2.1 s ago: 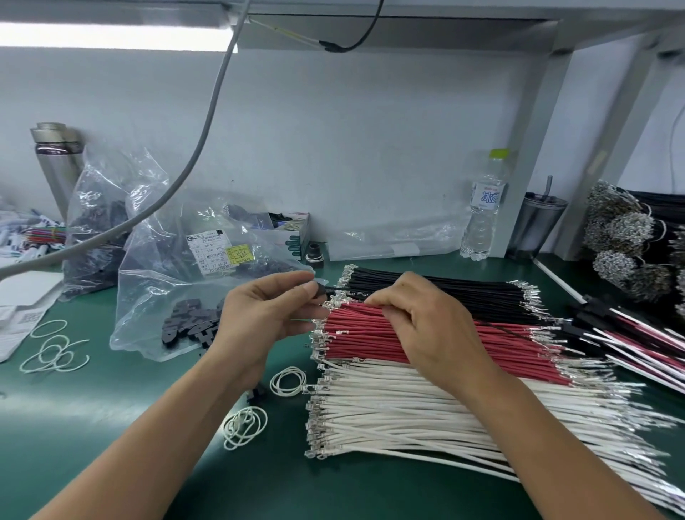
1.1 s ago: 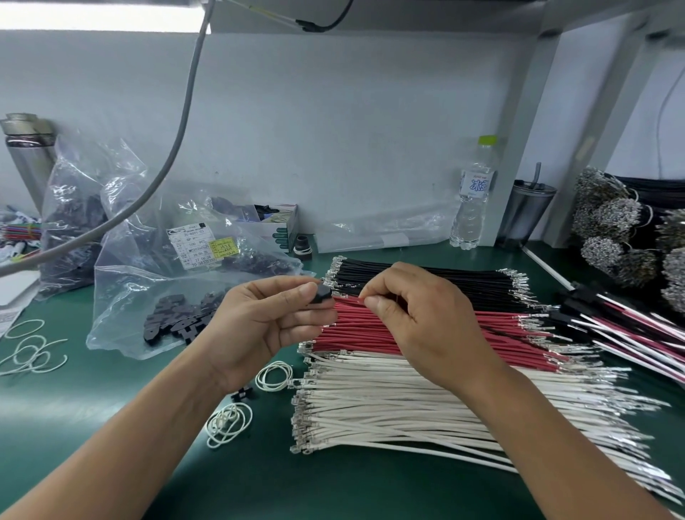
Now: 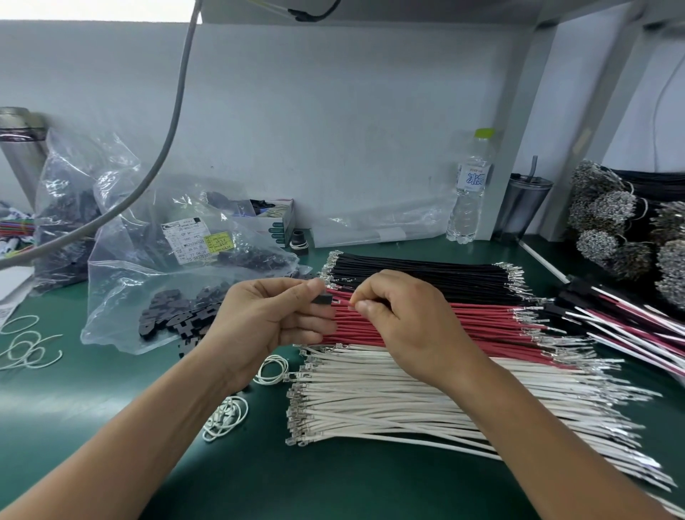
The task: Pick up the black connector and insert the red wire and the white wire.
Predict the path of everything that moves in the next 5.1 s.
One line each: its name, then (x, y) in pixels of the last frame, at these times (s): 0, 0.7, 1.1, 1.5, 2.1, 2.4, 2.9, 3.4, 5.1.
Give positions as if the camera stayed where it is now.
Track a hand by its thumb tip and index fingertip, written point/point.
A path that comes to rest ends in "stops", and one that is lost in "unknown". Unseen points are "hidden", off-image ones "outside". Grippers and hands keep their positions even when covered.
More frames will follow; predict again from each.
black connector: (322, 299) (329, 291) (324, 306) (308, 293) (311, 295) (310, 293) (312, 295) (313, 297) hidden
white wire: hidden hidden hidden hidden (352, 332) (352, 296) (351, 297) (344, 303) hidden
black wire: hidden (350, 289) (349, 297) (348, 305) (347, 308) (352, 309) (356, 311) hidden hidden
left hand: (323, 285)/(329, 295) (339, 312)/(338, 277) (332, 317)/(335, 309) (319, 302)/(320, 295) (322, 305)/(321, 294) (323, 305)/(322, 294) (324, 308)/(326, 298) (324, 314)/(327, 304) (257, 305)/(274, 303)
right hand: (358, 297)/(351, 304) (358, 294)/(355, 303) (347, 309)/(353, 318) (342, 358)/(347, 341) (366, 334)/(362, 339) (364, 298)/(361, 301) (361, 297)/(359, 299) (350, 305)/(349, 307) (488, 264)/(474, 260)

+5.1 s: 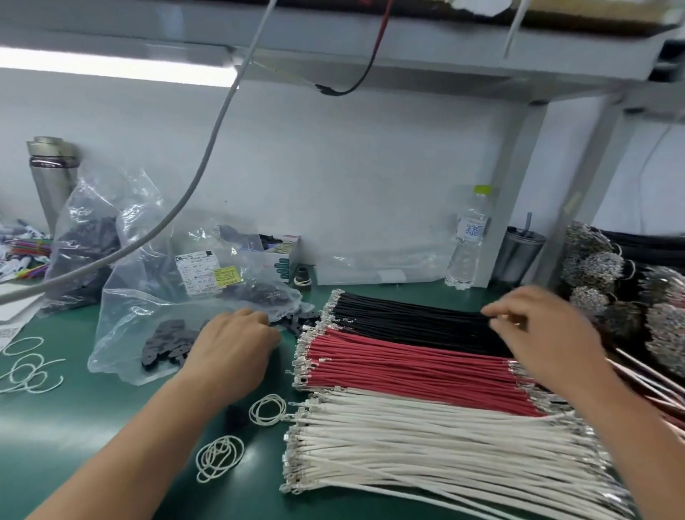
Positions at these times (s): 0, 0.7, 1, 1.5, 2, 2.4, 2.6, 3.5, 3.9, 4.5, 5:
black connector: hidden hidden hidden (301, 321) (322, 339) (325, 342) (324, 342) (328, 349) (332, 342) (315, 327) (315, 320)
red wire: hidden hidden hidden hidden hidden hidden hidden hidden hidden (337, 360) (358, 327)
black wire: hidden hidden (383, 277) (359, 336) (352, 337) (354, 341) (353, 343) (352, 351) (353, 342) (345, 334) (340, 323)
left hand: (260, 340)/(276, 339) (264, 341)/(270, 349) (261, 341)/(282, 336) (304, 330)/(306, 311) (332, 355)/(333, 330) (332, 358)/(334, 337) (331, 358)/(333, 336) (333, 361)/(336, 343) (337, 348)/(339, 336) (320, 330)/(317, 326) (311, 317)/(315, 315)
right hand: (486, 316)/(472, 312) (374, 315)/(369, 320) (387, 274)/(378, 274) (383, 339)/(370, 327) (366, 340)/(357, 332) (368, 341)/(358, 332) (366, 344)/(355, 337) (355, 352)/(353, 349) (359, 340)/(360, 334) (335, 371)/(337, 365) (373, 335)/(356, 327)

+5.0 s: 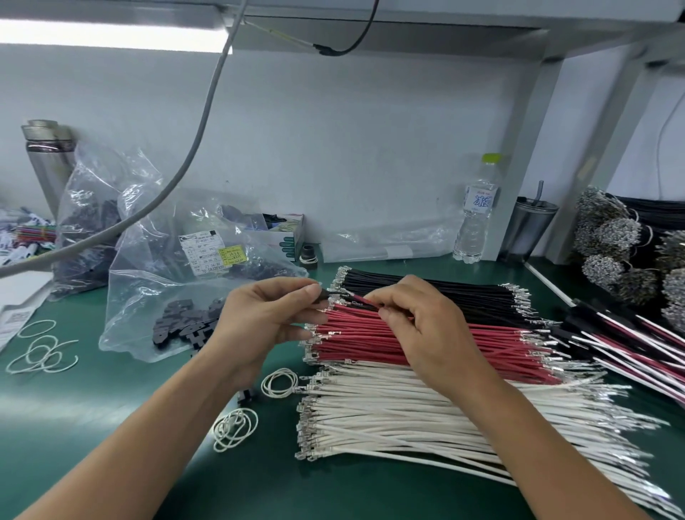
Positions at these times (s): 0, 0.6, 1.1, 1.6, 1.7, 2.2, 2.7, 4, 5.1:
black connector: (322, 295) (327, 302) (329, 308) (327, 308) (327, 308) (340, 320) (333, 320) (328, 315) (332, 314)
red wire: (366, 300) (363, 307) (363, 313) (362, 314) (363, 315) (359, 323) (354, 328) (361, 321) (367, 314)
black wire: (348, 297) hidden hidden (360, 310) (360, 311) hidden hidden hidden hidden
left hand: (318, 291)/(322, 289) (321, 291)/(335, 297) (326, 296)/(336, 306) (324, 295)/(335, 304) (323, 295)/(333, 302) (341, 305)/(345, 315) (346, 331)/(344, 325) (341, 330)/(338, 316) (343, 331)/(343, 313)
right hand: (381, 308)/(364, 301) (371, 311)/(368, 305) (373, 314)/(369, 312) (373, 312)/(368, 311) (372, 315)/(368, 313) (365, 323)/(363, 329) (358, 327)/(366, 337) (373, 334)/(372, 344) (386, 321)/(387, 331)

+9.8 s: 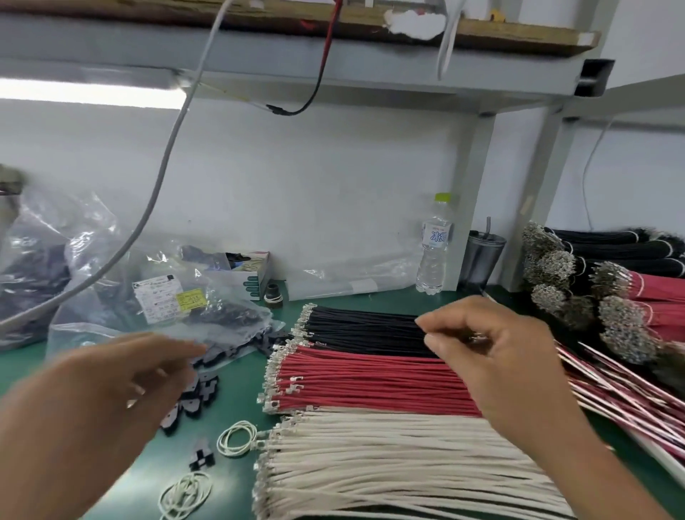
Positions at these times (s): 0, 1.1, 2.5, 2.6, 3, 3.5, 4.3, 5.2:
black connector: hidden hidden (286, 354) (286, 354) (293, 357) (297, 357) (277, 341) (269, 330)
black wire: hidden hidden (328, 352) (328, 353) (321, 355) (319, 355) (312, 342) (297, 326)

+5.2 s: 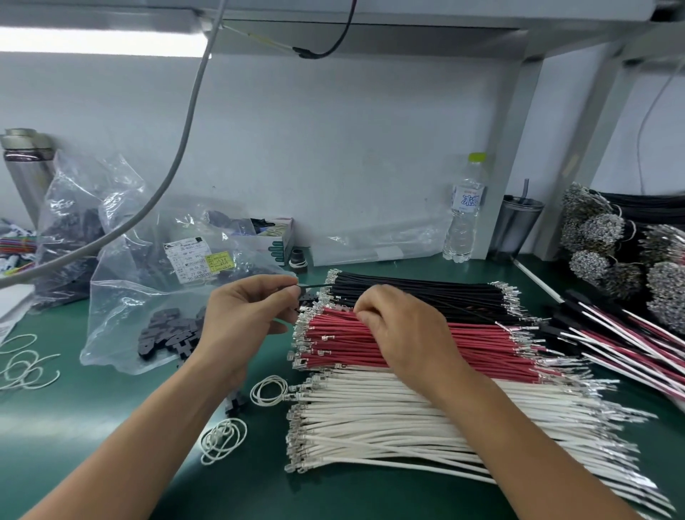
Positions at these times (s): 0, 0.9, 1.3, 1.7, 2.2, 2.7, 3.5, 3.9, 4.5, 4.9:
black connector: (299, 289) (321, 306) (322, 304) (329, 318) (330, 316) (326, 313) (327, 305) (319, 300) (318, 305) (326, 322)
red wire: (349, 314) (349, 310) (349, 309) (344, 318) (350, 320) (358, 319) (355, 311) (358, 305) (361, 315) (364, 323)
white wire: hidden hidden hidden hidden hidden hidden (350, 337) (360, 311) stops
black wire: (326, 286) (446, 275) hidden hidden hidden hidden hidden hidden hidden hidden
left hand: (297, 292)/(298, 283) (317, 303)/(329, 304) (314, 302)/(330, 303) (326, 310)/(335, 318) (338, 329)/(345, 315) (334, 324)/(337, 312) (333, 316)/(335, 303) (325, 314)/(329, 302) (325, 319)/(329, 305) (333, 333)/(339, 326)
right hand: (358, 307)/(356, 311) (358, 307)/(355, 301) (358, 305)/(354, 303) (359, 316)/(350, 315) (352, 315)/(356, 322) (341, 393)/(353, 367) (366, 331)/(361, 337) (376, 311)/(375, 320) (382, 303)/(382, 319) (378, 299)/(379, 310)

